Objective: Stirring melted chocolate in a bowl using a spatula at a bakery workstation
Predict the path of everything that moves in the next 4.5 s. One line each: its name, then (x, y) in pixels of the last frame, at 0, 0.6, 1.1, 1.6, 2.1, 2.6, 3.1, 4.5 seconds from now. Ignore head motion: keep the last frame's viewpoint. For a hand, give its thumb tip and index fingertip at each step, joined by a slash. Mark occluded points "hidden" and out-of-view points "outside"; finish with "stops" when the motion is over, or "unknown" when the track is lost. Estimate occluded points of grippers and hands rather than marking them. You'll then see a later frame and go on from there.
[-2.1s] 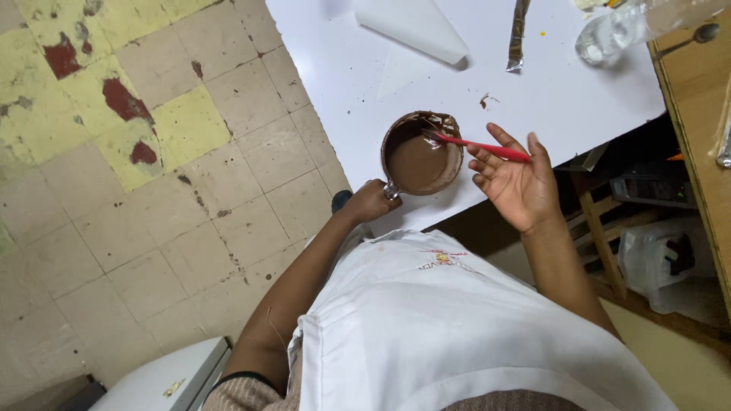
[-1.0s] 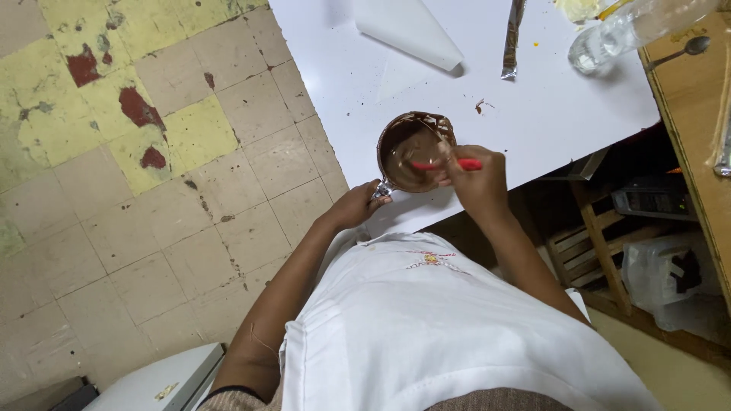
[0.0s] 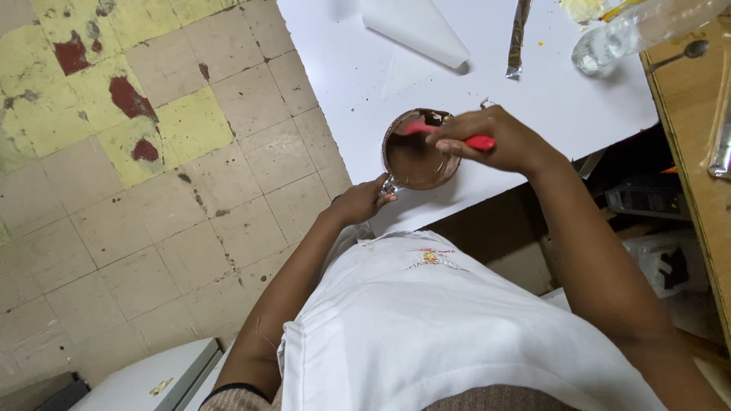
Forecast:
red spatula: (442, 134) (461, 162) (447, 163) (448, 173) (444, 173) (449, 171) (450, 171) (453, 164)
left hand: (398, 197)/(390, 180) (400, 197)/(392, 182) (398, 204)/(386, 202) stops
right hand: (434, 154)/(430, 144) (502, 151)/(481, 162) (453, 156)/(452, 175) (446, 155)/(455, 187) (444, 158)/(452, 187) (449, 160)/(457, 190) (446, 163)/(454, 194) (454, 155)/(461, 184)

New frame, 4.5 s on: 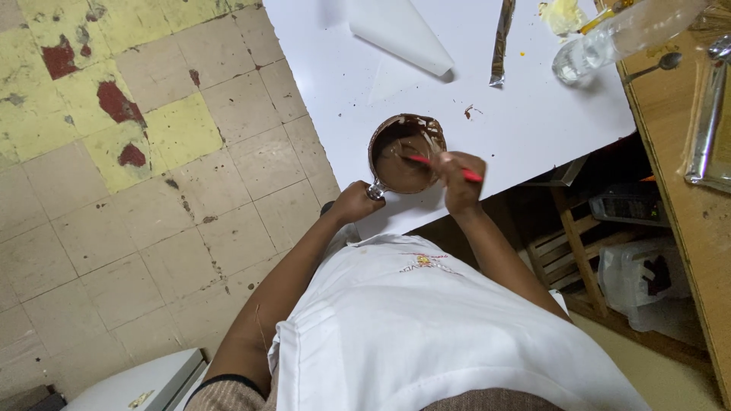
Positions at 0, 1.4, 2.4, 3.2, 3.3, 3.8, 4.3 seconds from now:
red spatula: (439, 164) (427, 158) (436, 161) (449, 162) (451, 153) (439, 154) (430, 166)
right hand: (439, 155)/(447, 185) (444, 138)/(442, 179) (445, 131)/(449, 170) (478, 128)/(465, 162) (492, 126)/(475, 161) (426, 140)/(427, 134) (422, 161)/(426, 164)

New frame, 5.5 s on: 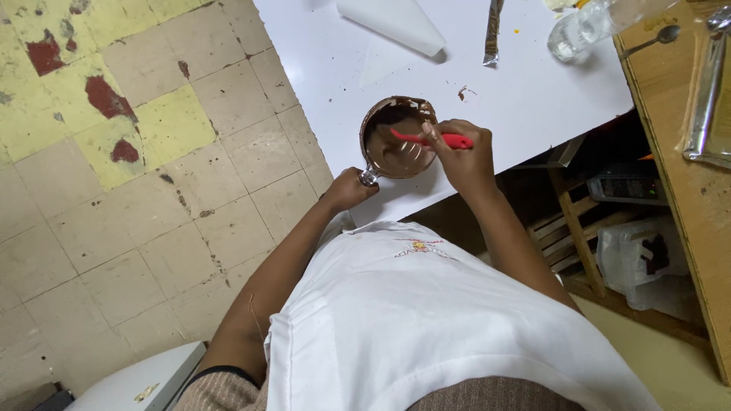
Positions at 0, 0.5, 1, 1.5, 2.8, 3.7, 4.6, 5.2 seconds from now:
red spatula: (426, 139) (426, 140) (424, 147) (430, 146) (439, 143) (440, 135) (437, 142) (434, 150)
right hand: (420, 128)/(424, 139) (421, 135)/(424, 140) (417, 143)/(423, 147) (426, 137)/(428, 146) (436, 129)/(440, 148) (443, 119)/(443, 137) (436, 126)/(434, 142) (431, 145)/(433, 153)

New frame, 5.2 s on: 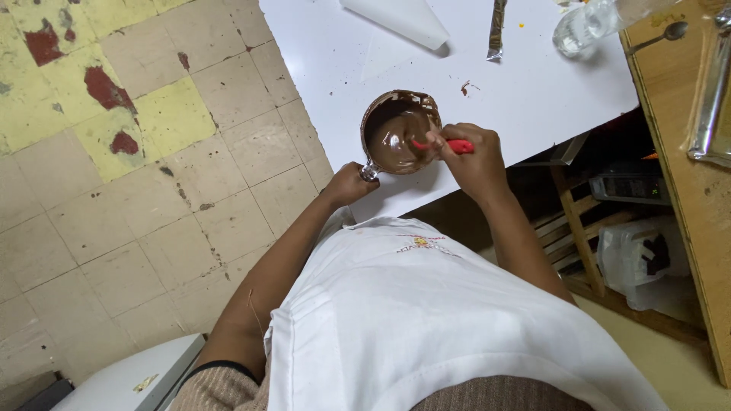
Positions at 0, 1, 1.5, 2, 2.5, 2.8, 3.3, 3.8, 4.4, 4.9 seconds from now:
red spatula: (437, 145) (441, 142) (431, 142) (435, 144) (426, 153) (421, 145) (433, 137) (437, 143) (442, 138) (444, 142)
right hand: (434, 140)/(436, 149) (437, 127)/(438, 143) (430, 135)/(429, 163) (462, 112)/(448, 156) (433, 139)/(437, 172) (425, 128)/(428, 161) (450, 115)/(438, 151) (459, 115)/(449, 151) (470, 118)/(455, 152) (471, 115)/(462, 149)

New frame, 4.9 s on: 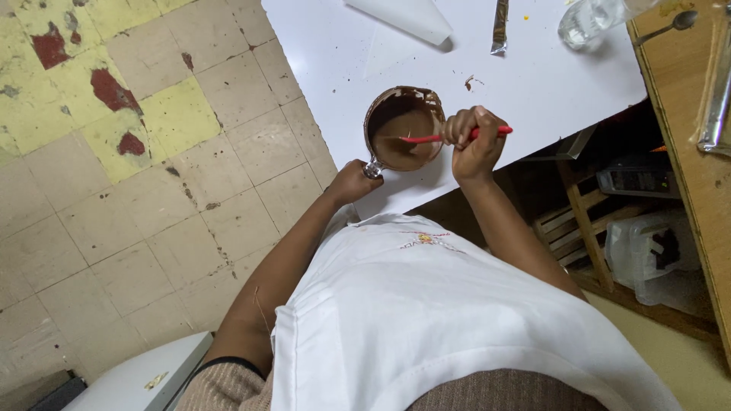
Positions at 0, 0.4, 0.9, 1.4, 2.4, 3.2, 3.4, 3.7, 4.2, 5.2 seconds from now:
red spatula: (448, 137) (441, 138) (429, 138) (435, 133) (435, 135) (433, 138) (435, 133) (436, 137) (443, 132) (458, 128)
right hand: (475, 109)/(466, 145) (448, 118)/(446, 151) (431, 127)/(434, 159) (459, 112)/(442, 149) (439, 107)/(445, 144) (435, 106)/(442, 144) (432, 111)/(438, 147) (439, 111)/(442, 147) (457, 105)/(452, 140) (484, 91)/(477, 125)

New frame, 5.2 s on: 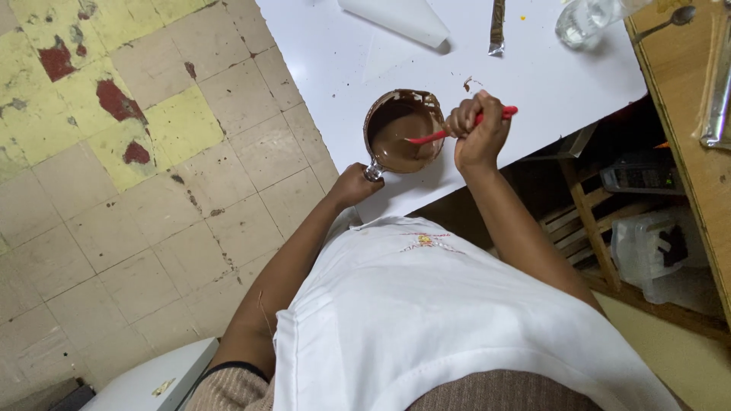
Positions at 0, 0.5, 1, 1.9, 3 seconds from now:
red spatula: (455, 129) (399, 126) (430, 102) (462, 118) (451, 146)
right hand: (480, 92)/(474, 126) (390, 108)/(399, 137) (452, 81)/(440, 117) (490, 82)/(464, 112) (463, 124)/(447, 138)

